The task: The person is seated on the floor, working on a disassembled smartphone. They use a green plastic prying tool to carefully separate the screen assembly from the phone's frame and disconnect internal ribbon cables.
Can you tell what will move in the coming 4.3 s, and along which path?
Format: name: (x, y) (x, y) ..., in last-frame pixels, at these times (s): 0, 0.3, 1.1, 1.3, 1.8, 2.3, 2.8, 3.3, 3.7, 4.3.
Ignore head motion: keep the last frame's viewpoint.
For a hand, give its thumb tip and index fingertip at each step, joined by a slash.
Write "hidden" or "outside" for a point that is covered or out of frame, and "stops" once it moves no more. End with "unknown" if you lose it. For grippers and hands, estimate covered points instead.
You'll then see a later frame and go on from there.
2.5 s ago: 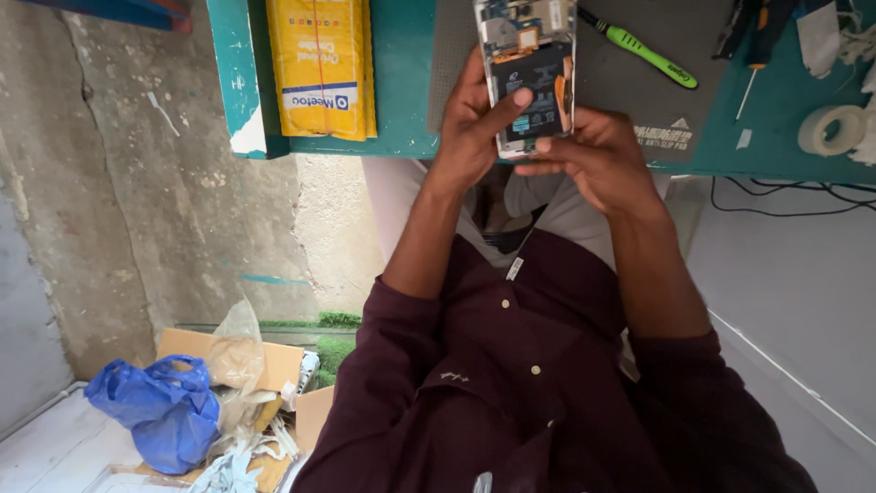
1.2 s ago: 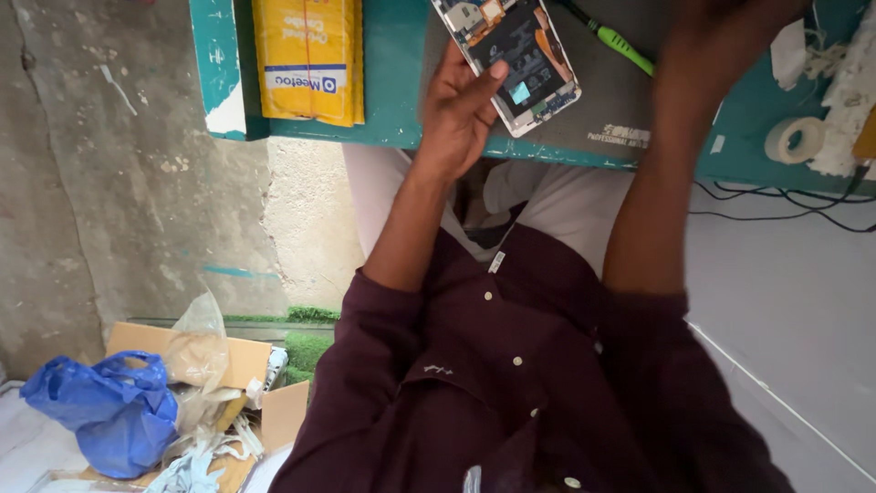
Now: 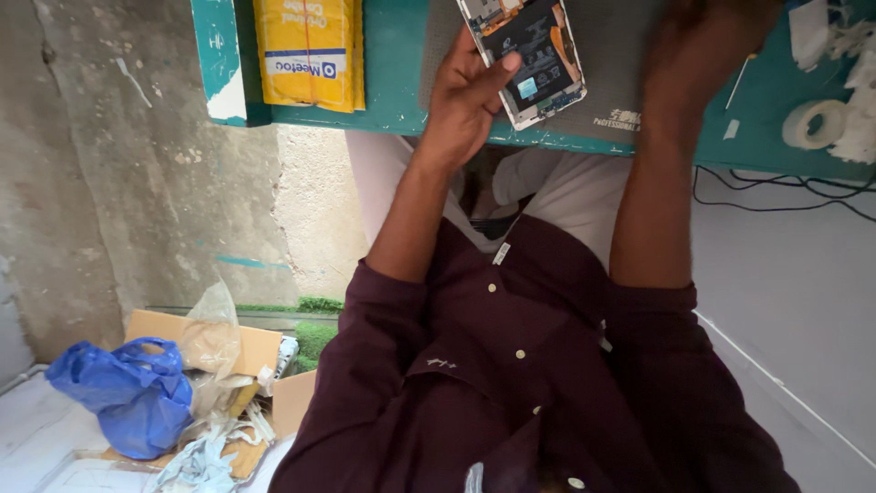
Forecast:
opened smartphone: (523, 44) (521, 46) (527, 53) (526, 51) (531, 59) (530, 68) (530, 68) (526, 71) stops
left hand: (513, 62)/(511, 9) (513, 62)/(511, 10) (519, 61)/(520, 14) (511, 54)/(518, 11) (496, 42)/(517, 18) (496, 47)/(520, 24) (499, 47)/(521, 30) (497, 45)/(518, 22) (494, 44)/(516, 25) (490, 48)/(510, 30)

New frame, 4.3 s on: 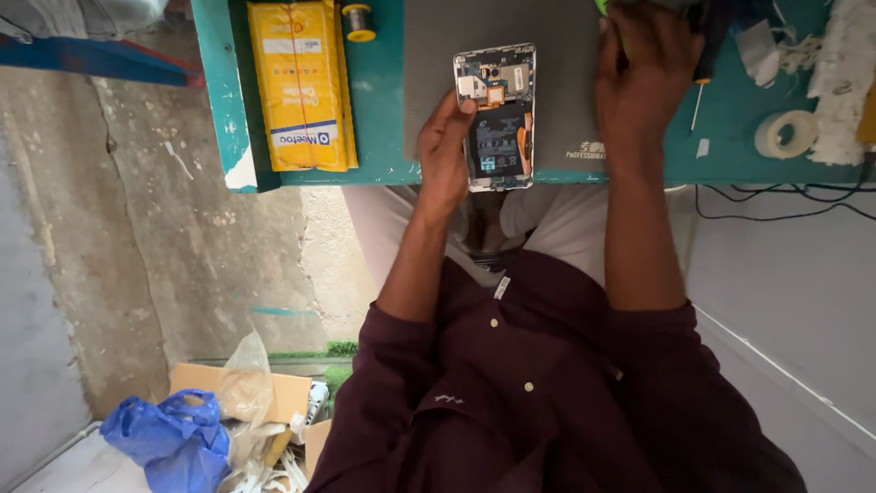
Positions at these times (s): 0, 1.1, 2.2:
green-handled brush tool: (602, 7) hidden outside
right hand: (609, 29)/(612, 6) (606, 55)/(591, 25) (619, 48)/outside

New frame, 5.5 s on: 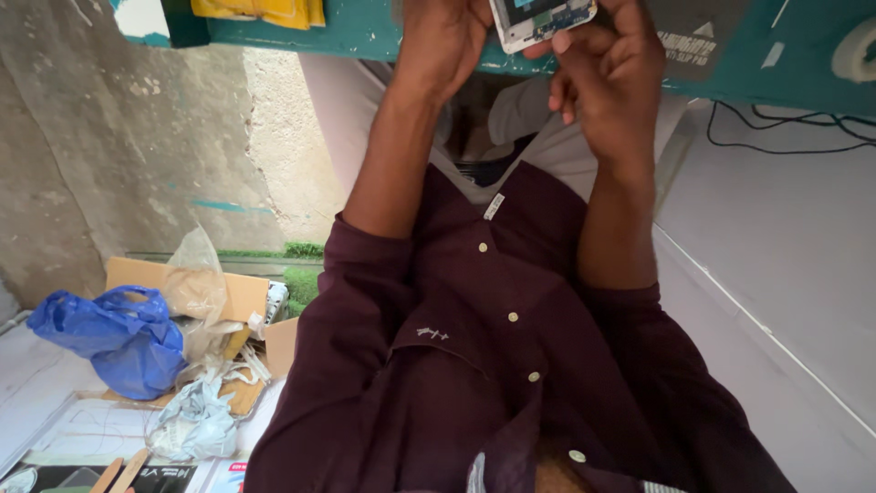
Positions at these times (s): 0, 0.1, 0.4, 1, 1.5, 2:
right hand: (562, 35)/outside (560, 33)/outside (559, 29)/outside (563, 27)/outside (617, 14)/(592, 12) (610, 14)/outside

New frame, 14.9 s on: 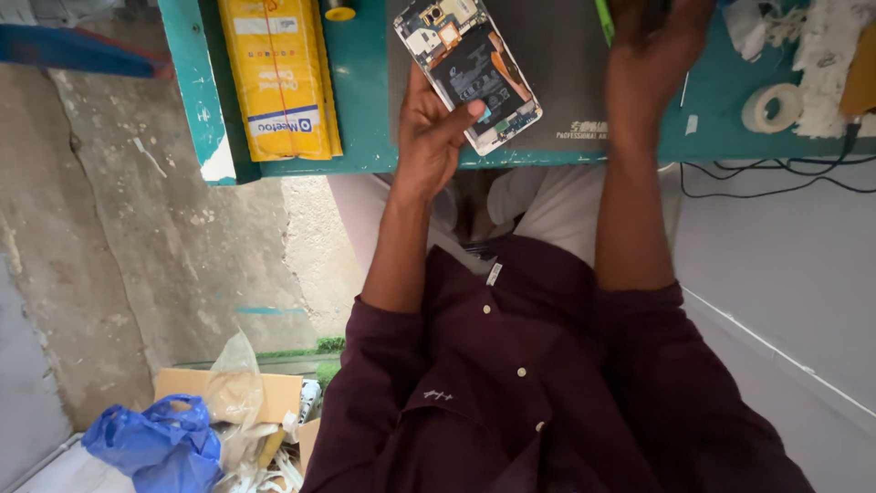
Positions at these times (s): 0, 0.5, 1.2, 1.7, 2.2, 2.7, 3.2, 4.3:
opened smartphone: (467, 68) (467, 70) (484, 62) (480, 68) (485, 83) (489, 91) (492, 95) (495, 98)
dark bottle with label: hidden hidden outside (674, 53) (617, 93) (610, 88) stops
left hand: (482, 105)/(447, 35) (480, 103)/(445, 31) (494, 107)/(462, 36) (490, 106)/(458, 37) (482, 97)/(458, 51) (481, 95)/(454, 45) (481, 96)/(461, 53) (483, 97)/(468, 63)

